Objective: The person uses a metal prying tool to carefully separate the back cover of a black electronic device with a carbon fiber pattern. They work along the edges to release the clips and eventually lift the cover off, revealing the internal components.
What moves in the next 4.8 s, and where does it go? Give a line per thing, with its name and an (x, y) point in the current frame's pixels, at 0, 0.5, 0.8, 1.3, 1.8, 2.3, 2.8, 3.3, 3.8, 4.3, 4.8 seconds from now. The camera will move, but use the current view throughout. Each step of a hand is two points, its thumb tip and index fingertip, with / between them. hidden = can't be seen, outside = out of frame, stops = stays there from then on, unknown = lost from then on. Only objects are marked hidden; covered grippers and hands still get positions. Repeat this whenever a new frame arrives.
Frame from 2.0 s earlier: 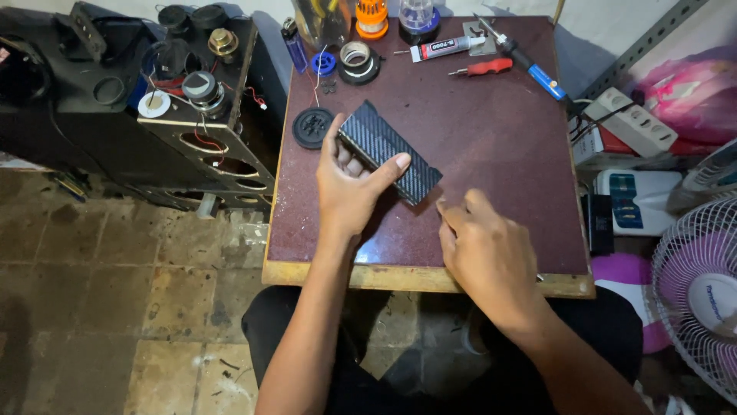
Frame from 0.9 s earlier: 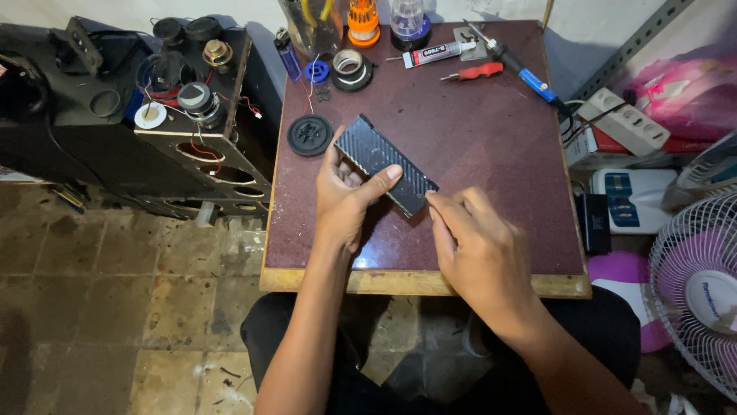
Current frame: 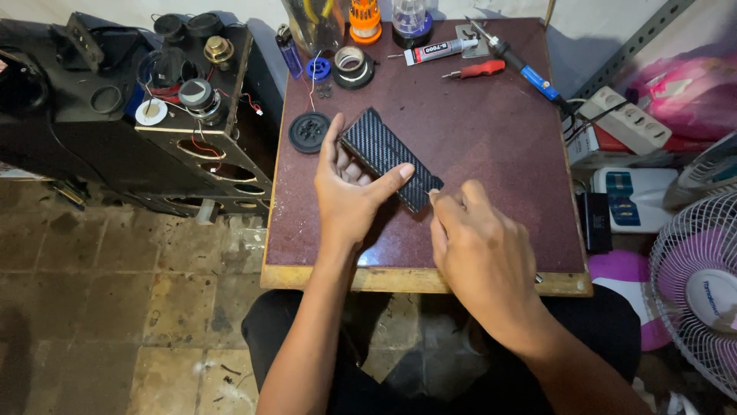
black carbon-fiber patterned device casing: (391, 160) (392, 159) (390, 159) (384, 160) (390, 163) (396, 164) (461, 172) (386, 176) (385, 171) (379, 168) (377, 167)
slim metal cutter used as a prying tool: (481, 233) (484, 234) (486, 237) (483, 214) (482, 211) (482, 225) (514, 166) (454, 143) (465, 166) (450, 217) (441, 215)
left hand: (413, 173)/(339, 117) (413, 172)/(341, 118) (413, 170)/(341, 119) (398, 166)/(356, 128) (405, 172)/(365, 127) (409, 172)/(357, 122) (438, 211)/(420, 155) (387, 156)/(388, 146) (385, 146)/(375, 139) (383, 143)/(354, 144) (385, 146)/(365, 143)
right hand: (439, 214)/(431, 204) (443, 212)/(435, 207) (442, 216)/(435, 212) (463, 201)/(454, 189) (434, 204)/(445, 179) (435, 204)/(443, 191) (473, 118)/(475, 117) (399, 108)/(403, 110) (441, 155)/(431, 128) (428, 201)/(414, 181) (433, 213)/(419, 173)

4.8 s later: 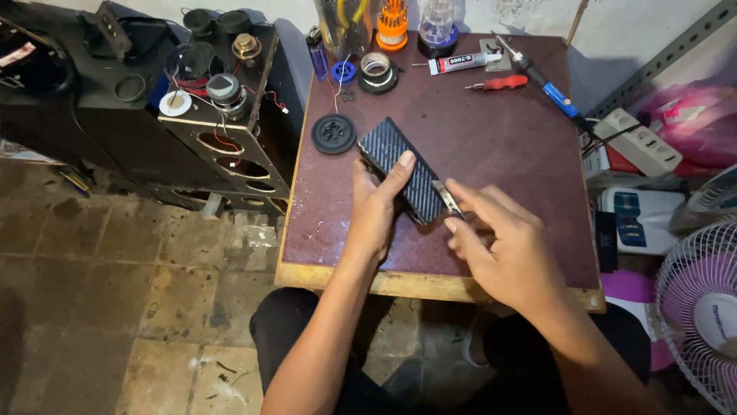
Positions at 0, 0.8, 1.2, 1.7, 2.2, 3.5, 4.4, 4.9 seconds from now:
slim metal cutter used as a prying tool: (466, 222) (469, 239) (468, 243) (467, 244) (468, 244) hidden hidden (497, 208)
left hand: (414, 152)/(389, 148) (418, 153)/(391, 147) (418, 152)/(389, 148) (421, 153)/(389, 147) (422, 152)/(390, 147) (415, 156)/(388, 146) (413, 156)/(385, 145) (399, 154)/(398, 150)
right hand: (457, 221)/(447, 180) (454, 232)/(436, 198) (451, 232)/(433, 204) (450, 231)/(432, 203) (451, 231)/(434, 204) (466, 252)/(447, 205) (480, 264)/(458, 220) (493, 215)/(489, 167)

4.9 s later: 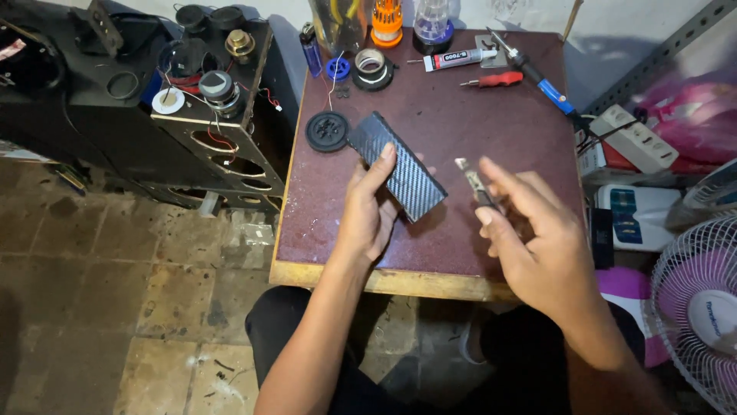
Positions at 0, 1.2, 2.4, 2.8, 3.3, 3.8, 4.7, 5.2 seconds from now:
black carbon-fiber patterned device casing: (397, 167) (412, 178) (439, 167) (438, 165) (426, 197) (433, 216) (420, 236) (418, 235)
slim metal cutter used as a prying tool: (491, 205) (515, 212) (502, 210) (503, 206) (490, 203) (486, 216) (478, 239) (476, 235)
left hand: (392, 151)/(392, 147) (406, 180)/(400, 146) (458, 215)/(445, 183) (455, 217)/(443, 169) (408, 197)/(416, 138) (402, 210)/(435, 180) (368, 257)/(421, 197) (351, 259)/(418, 196)
right hand: (487, 213)/(482, 164) (470, 218)/(465, 181) (462, 203)/(452, 197) (461, 204)/(454, 188) (434, 220)/(446, 167) (418, 256)/(448, 176) (407, 272)/(431, 195) (411, 278)/(430, 196)

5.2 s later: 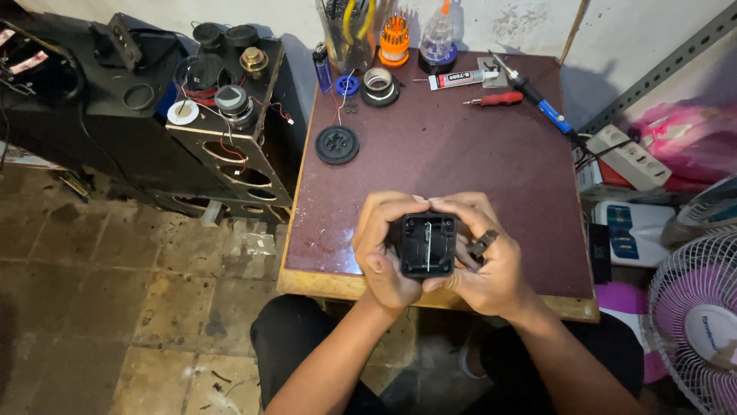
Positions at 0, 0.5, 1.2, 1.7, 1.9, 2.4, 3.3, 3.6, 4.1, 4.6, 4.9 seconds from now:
black carbon-fiber patterned device casing: (426, 244) (426, 245) (469, 239) (477, 243) (475, 243) (473, 242) (471, 242) (477, 241) (467, 229) (432, 195) (428, 196)
slim metal cutter used as a prying tool: (480, 246) (482, 251) (529, 211) (533, 208) (533, 209) (531, 212) (526, 210) (531, 205) (519, 198) (497, 192) (474, 226)
left hand: (365, 265)/(426, 207) (367, 261)/(427, 210) (475, 238)/(456, 163) (473, 237)/(459, 171) (470, 236)/(457, 169) (469, 236)/(459, 168) (456, 232)/(450, 171) (471, 240)/(455, 162) (450, 207)/(443, 166) (402, 176)/(397, 150) (405, 180)/(402, 151)
right hand: (417, 286)/(436, 208) (418, 284)/(439, 210) (475, 217)/(484, 181) (493, 200)/(484, 185) (488, 203)/(484, 186) (481, 208)/(480, 185) (484, 207)/(480, 187) (493, 198)/(486, 186) (472, 186)/(471, 169) (495, 186)/(482, 154) (465, 225)/(449, 192)

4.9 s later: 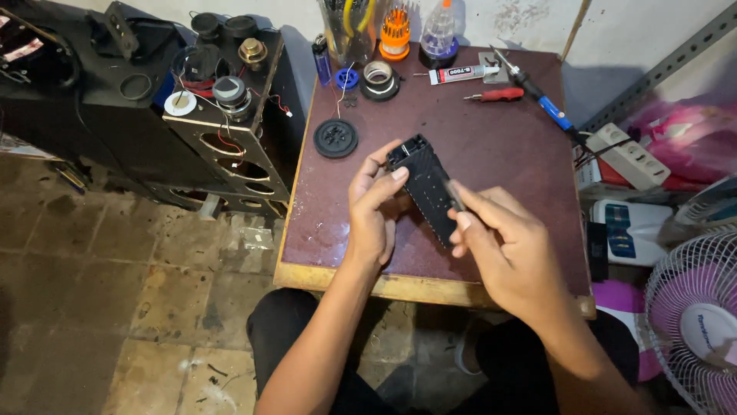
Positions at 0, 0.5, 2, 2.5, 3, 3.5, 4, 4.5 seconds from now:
slim metal cutter used as a prying tool: (472, 221) (452, 228) (453, 234) (449, 230) stops
right hand: (464, 220)/(448, 187) (447, 228)/(438, 203) (454, 235)/(441, 214) (446, 230)/(438, 210) (450, 235)/(438, 214) (452, 229)/(438, 207) stops

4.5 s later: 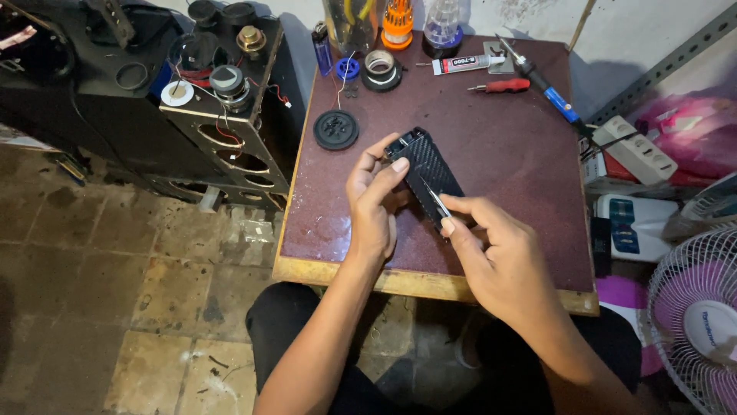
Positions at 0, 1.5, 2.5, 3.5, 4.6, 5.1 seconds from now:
black carbon-fiber patterned device casing: (426, 182) (426, 183) (420, 180) (440, 182) (394, 170) (402, 180)
slim metal cutter used as a prying tool: (453, 224) (459, 232) (500, 201) (494, 206) (495, 174) (500, 182)
left hand: (406, 164)/(399, 136) (398, 162)/(391, 136) (389, 154)/(390, 133) (429, 177)/(395, 128) (372, 142)/(365, 121) (389, 172)/(377, 109)
right hand: (452, 221)/(440, 199) (460, 231)/(448, 213) (456, 206)/(470, 176) (454, 217)/(451, 193) (492, 166)/(475, 158) (492, 180)/(472, 178)

